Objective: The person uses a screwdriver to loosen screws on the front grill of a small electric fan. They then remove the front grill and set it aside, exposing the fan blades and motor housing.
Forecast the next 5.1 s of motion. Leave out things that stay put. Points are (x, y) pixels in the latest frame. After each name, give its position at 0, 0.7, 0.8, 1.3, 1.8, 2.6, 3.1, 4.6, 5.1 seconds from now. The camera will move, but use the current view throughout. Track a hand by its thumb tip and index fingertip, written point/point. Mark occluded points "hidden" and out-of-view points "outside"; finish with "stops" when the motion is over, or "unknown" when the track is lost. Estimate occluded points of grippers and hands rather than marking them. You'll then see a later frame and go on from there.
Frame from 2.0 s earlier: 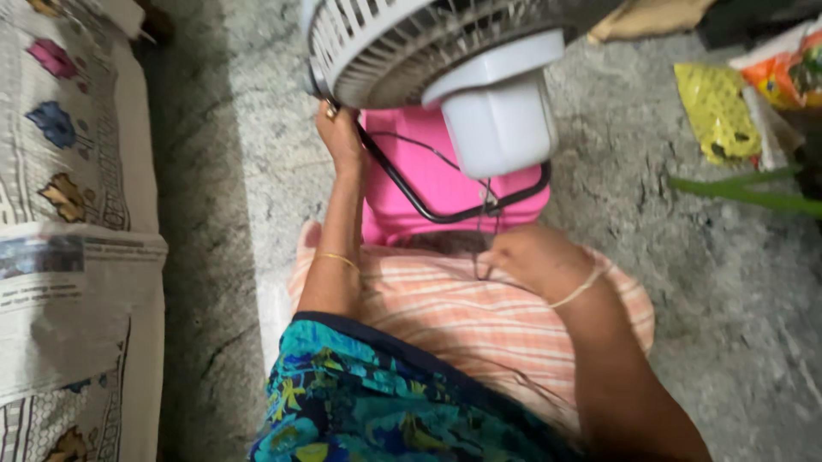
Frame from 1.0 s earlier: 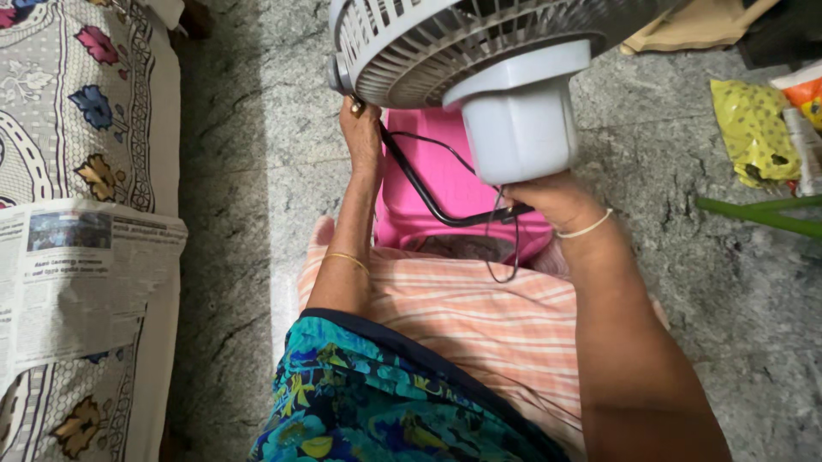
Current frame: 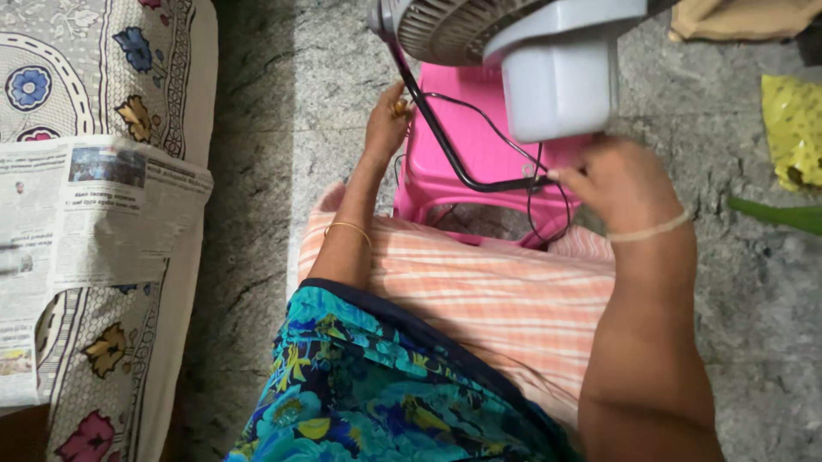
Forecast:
grey electric fan: (552, 38) (552, 38) (552, 38) (571, 14) (561, 12) (550, 26) (547, 30) hidden hidden
yellow-handled screwdriver: (401, 108) (403, 108) (405, 109) (409, 114) (411, 123) (402, 136) (390, 46) (477, 208) (438, 254)
black power cord: (542, 212) (542, 212) (542, 212) (542, 212) (542, 212) (542, 212) (542, 212) (542, 212) (624, 159)
left hand: (410, 109)/(402, 83) (412, 118)/(411, 104) (412, 118)/(412, 104) (414, 117)/(413, 109) (412, 122)/(412, 116) (404, 142)/(402, 114) (406, 37)/(404, 23) (467, 200)/(474, 180) (430, 252)/(444, 246)
right hand: (548, 180)/(569, 167) (707, 39)/(715, 32) outside (591, 45)/outside (608, 15)/outside unknown

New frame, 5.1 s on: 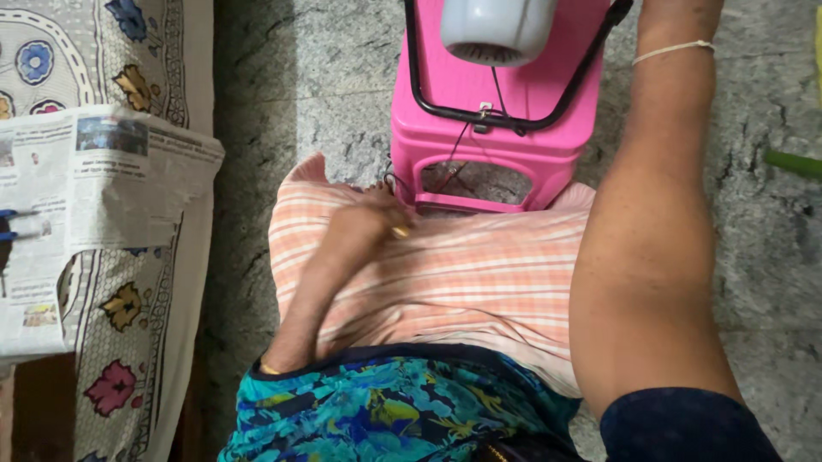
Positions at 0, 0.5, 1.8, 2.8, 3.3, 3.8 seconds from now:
grey electric fan: hidden (489, 14) outside stops
yellow-handled screwdriver: (399, 231) (414, 178) (459, 140) (494, 112) (484, 115) (531, 164)
black power cord: (475, 128) (481, 106) (515, 72) (520, 87) (562, 94) (638, 75)
left hand: (390, 230)/(405, 223) (406, 183)/(409, 173) (469, 133)/(458, 123) (504, 112)/(513, 92) (506, 101)/(508, 67) (526, 149)/(538, 124)

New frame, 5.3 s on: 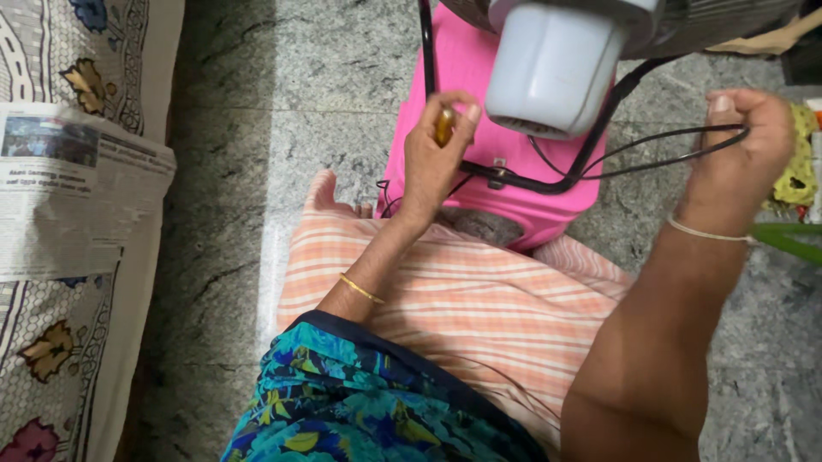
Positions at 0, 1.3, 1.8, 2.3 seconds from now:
yellow-handled screwdriver: (444, 126) (443, 97) (460, 97) (473, 125)
black power cord: (655, 163) (523, 230) stops
left hand: (477, 113)/(474, 108) (453, 105)/(440, 73) (458, 105)/(447, 75) (464, 109)/(462, 78)
right hand: (717, 103)/(713, 111) (610, 86)/(608, 109) (600, 106)/(600, 96) (557, 133)/(560, 111)

